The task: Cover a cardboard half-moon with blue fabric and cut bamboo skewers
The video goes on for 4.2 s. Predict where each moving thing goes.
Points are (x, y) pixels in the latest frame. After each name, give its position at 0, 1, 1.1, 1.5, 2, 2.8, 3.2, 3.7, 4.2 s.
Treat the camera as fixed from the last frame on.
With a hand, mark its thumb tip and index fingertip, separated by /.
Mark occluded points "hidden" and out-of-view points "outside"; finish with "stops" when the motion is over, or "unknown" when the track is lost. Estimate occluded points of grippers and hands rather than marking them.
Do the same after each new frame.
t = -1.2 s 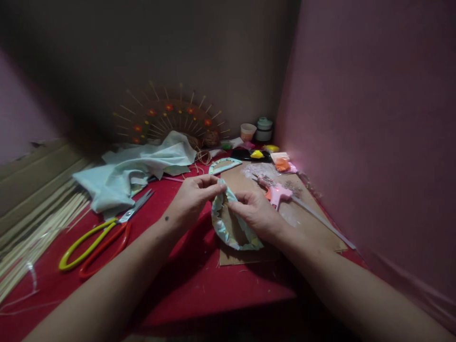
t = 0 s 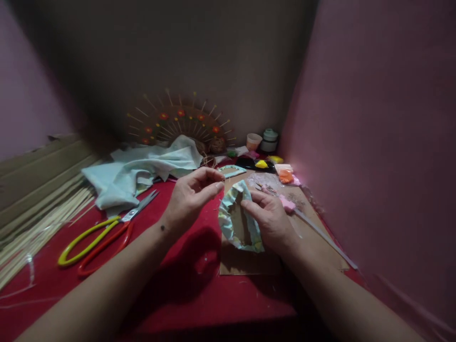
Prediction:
cardboard half-moon wrapped in blue fabric: (239, 219) (239, 220) (239, 221) (236, 224) (236, 229) (236, 226) (237, 233) (228, 228) (230, 230)
left hand: (225, 185)/(226, 184) (231, 195)/(230, 198) (234, 195)/(232, 196) (232, 196)/(227, 200) (231, 202)/(231, 207) (229, 201)/(226, 205) (232, 211)/(232, 214) (233, 188)/(233, 197) (239, 197)/(234, 201)
right hand: (238, 202)/(232, 202) (238, 200)/(238, 207) (237, 201)/(237, 208) (234, 206)/(233, 215) (233, 207)/(235, 213) (233, 210)/(234, 220) (233, 210)/(233, 218) (230, 212)/(230, 220) (231, 211)/(228, 221)

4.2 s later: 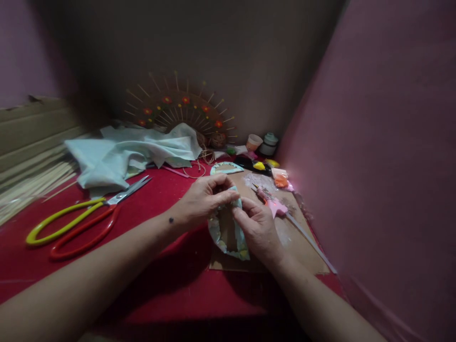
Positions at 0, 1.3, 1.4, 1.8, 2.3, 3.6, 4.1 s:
cardboard half-moon wrapped in blue fabric: (228, 226) (224, 225) (224, 226) (233, 210) (231, 214) (233, 207) (236, 213)
left hand: (241, 194)/(234, 197) (237, 189)/(230, 195) (239, 189)/(232, 194) (236, 186)/(232, 196) (238, 191)/(231, 199) (237, 189)/(232, 196) (237, 190)/(232, 185)
right hand: (230, 207)/(226, 216) (225, 206)/(219, 209) (226, 207)/(220, 210) (239, 193)/(235, 193) (241, 194)/(236, 195) (242, 194)/(239, 187) (251, 186)/(243, 190)

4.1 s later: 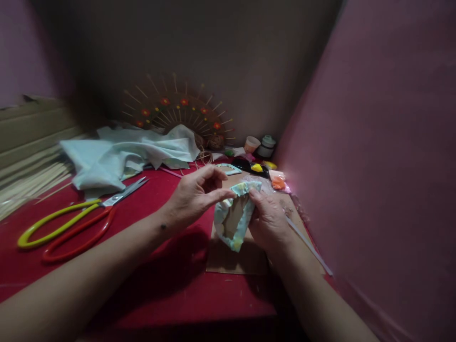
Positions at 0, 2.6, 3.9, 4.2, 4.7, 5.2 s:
cardboard half-moon wrapped in blue fabric: (234, 215) (221, 212) (225, 207) (226, 206) (226, 201) (220, 194)
left hand: (235, 192)/(229, 187) outside (224, 232)/(217, 237) (228, 226)/(218, 232) (230, 229)/(222, 236) (218, 224)/(209, 226)
right hand: (248, 188)/(240, 191) (227, 187)/(227, 186) (235, 186)/(238, 190) (237, 185)/(241, 189) (239, 184)/(242, 189) (233, 190)/(233, 183)

